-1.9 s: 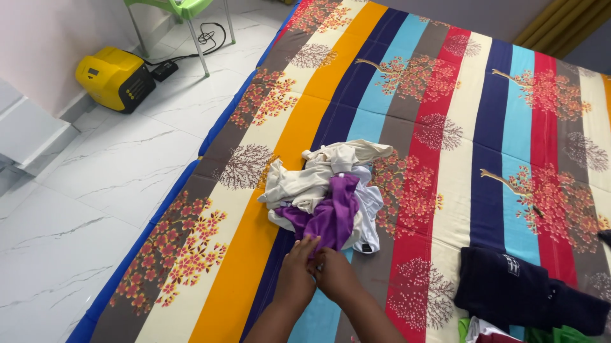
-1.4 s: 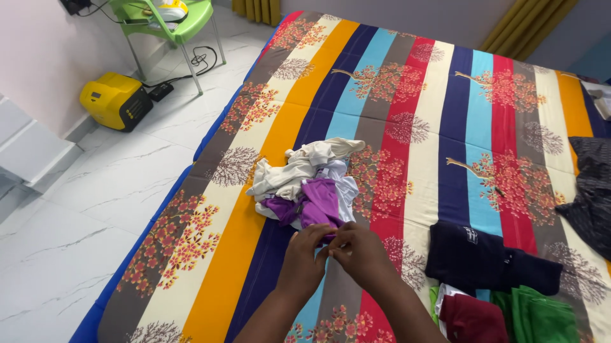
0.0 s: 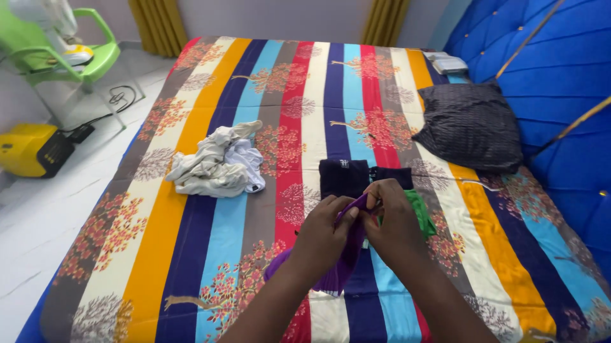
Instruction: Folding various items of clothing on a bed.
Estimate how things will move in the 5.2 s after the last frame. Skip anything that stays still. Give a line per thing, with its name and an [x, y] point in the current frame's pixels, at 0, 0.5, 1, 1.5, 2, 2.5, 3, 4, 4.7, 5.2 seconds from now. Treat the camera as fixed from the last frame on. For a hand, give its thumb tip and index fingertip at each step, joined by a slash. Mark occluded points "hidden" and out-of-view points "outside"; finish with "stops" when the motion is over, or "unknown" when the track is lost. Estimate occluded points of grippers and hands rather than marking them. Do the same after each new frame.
purple shorts with white side stripes: [342, 259] [407, 283] [530, 275] [540, 282] [514, 227] [519, 220] [515, 194] [544, 186] [533, 193] [510, 184]
left hand: [356, 211]/[355, 209] [403, 245]/[408, 233] [549, 226]/[528, 230] [567, 213]/[550, 210] [545, 178]/[529, 179] [541, 173]/[538, 179] [501, 154]/[486, 158] [542, 197]/[522, 183] [521, 172]/[523, 164] [495, 167]/[495, 169]
right hand: [362, 212]/[371, 202] [430, 231]/[436, 218] [548, 228]/[550, 222] [548, 230]/[539, 228] [534, 199]/[522, 193] [513, 193]/[488, 191] [543, 172]/[532, 160] [588, 152]/[569, 152] [558, 169]/[544, 159] [598, 147]/[597, 132]

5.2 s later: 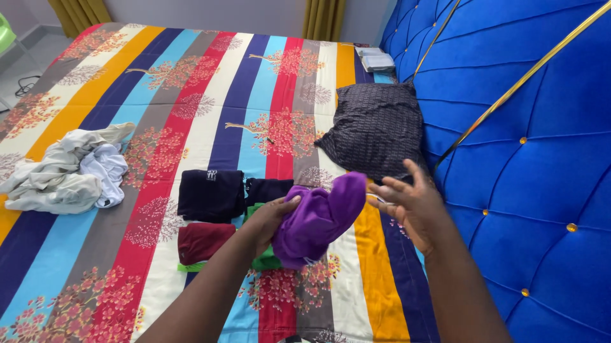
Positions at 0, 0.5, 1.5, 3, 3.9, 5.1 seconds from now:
purple shorts with white side stripes: [318, 219] [320, 235] [318, 221] [314, 206] [319, 223] [322, 234]
left hand: [298, 201]/[309, 200] [307, 229]/[298, 193] [310, 185]/[330, 192] [262, 180]/[272, 175] [321, 181]/[335, 178] [296, 212]/[283, 203]
right hand: [384, 185]/[407, 163] [345, 196]/[340, 187] [310, 223]/[301, 212] [400, 195]/[411, 185] [321, 211]/[338, 189] [388, 196]/[393, 193]

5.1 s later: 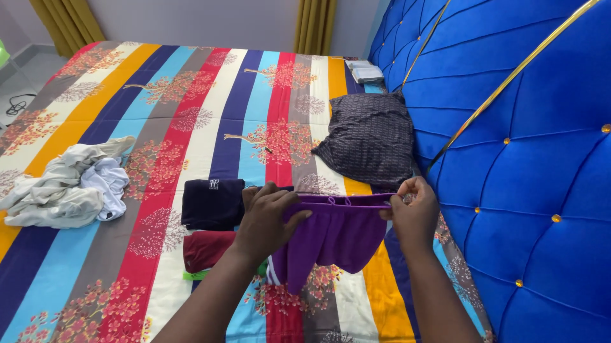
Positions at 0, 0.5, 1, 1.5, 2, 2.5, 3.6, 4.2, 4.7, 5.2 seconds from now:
purple shorts with white side stripes: [334, 233] [324, 235] [342, 254] [396, 242] [399, 225] [410, 232] [366, 280] [355, 245] [356, 240] [355, 246]
left hand: [310, 213]/[297, 205] [285, 212]/[281, 194] [313, 223]/[309, 221] [357, 210]/[367, 197] [368, 204]/[360, 197] [374, 209]/[381, 197] [330, 244]/[327, 233] [318, 205]/[316, 201] [354, 237]/[342, 209] [369, 276]/[360, 266]
right hand: [394, 196]/[398, 193] [397, 212]/[389, 206] [395, 225]/[401, 204] [465, 208]/[459, 198] [452, 200]/[440, 193] [461, 206]/[449, 195] [395, 234]/[398, 227] [378, 196]/[380, 193] [371, 229]/[379, 211] [402, 282]/[424, 277]

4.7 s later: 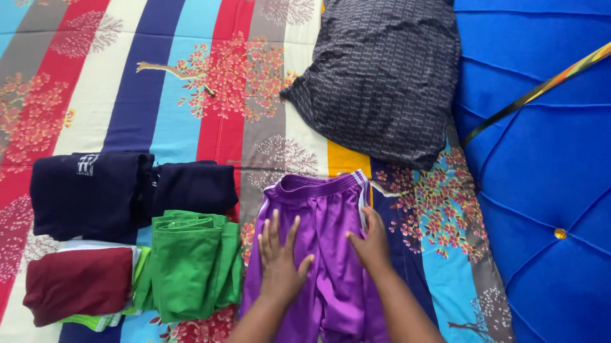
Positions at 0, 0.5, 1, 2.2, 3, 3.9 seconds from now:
purple shorts with white side stripes: [320, 255] [317, 266] [317, 271] [330, 283] [340, 289] [339, 300]
left hand: [313, 259]/[296, 217] [327, 329]/[316, 307] outside/[320, 320] outside outside outside
right hand: [348, 233]/[363, 208] [381, 315]/[415, 315] [397, 323]/[405, 320] outside/[436, 341] outside/[466, 342] outside

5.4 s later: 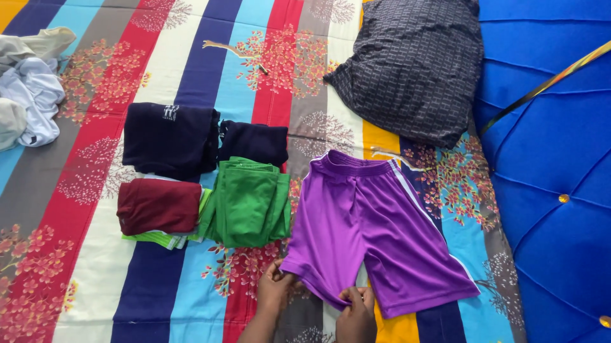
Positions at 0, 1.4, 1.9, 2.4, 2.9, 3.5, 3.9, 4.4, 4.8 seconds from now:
purple shorts with white side stripes: [365, 232] [366, 229] [356, 225] [362, 215] [367, 192] [369, 198] [369, 205] [349, 201] [338, 196]
left hand: [294, 271]/[287, 261] [275, 251]/[253, 241] [322, 185]/[333, 165] [330, 154]/[329, 145] [339, 126]/[340, 113] [375, 156]/[378, 137] [403, 146]/[426, 130] [378, 130]/[389, 131] [330, 125]/[339, 124]
right hand: [350, 308]/[344, 296] [351, 248]/[348, 242] [380, 190]/[380, 178] [392, 160]/[399, 154] [404, 132]/[411, 128] [415, 186]/[438, 173] [427, 237]/[438, 232] [396, 261]/[406, 254] [320, 259]/[327, 246]

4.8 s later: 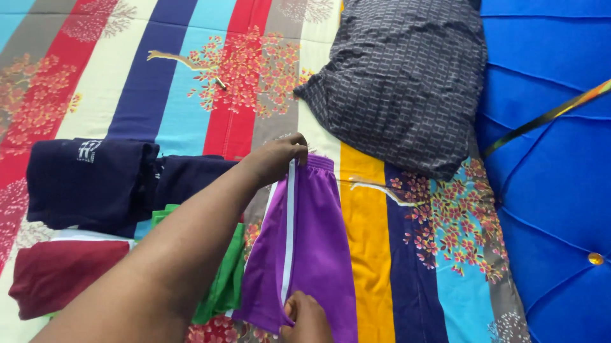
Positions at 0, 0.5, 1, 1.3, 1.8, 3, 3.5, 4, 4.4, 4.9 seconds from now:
purple shorts with white side stripes: [305, 248] [294, 245] [294, 241] [294, 238] [345, 276] [346, 313] [349, 308] [341, 317] [341, 313] [338, 311]
left hand: [292, 164]/[302, 164] [275, 155]/[285, 150] [297, 169]/[281, 159] [300, 169]/[300, 168] [310, 203]/[317, 203] outside outside outside outside outside
right hand: [284, 330]/[292, 313] [231, 311]/[241, 290] [300, 306]/[338, 286] [308, 310]/[336, 296] outside/[386, 326] outside outside [308, 296]/[316, 272] [324, 229]/[318, 213] [323, 233]/[329, 201]

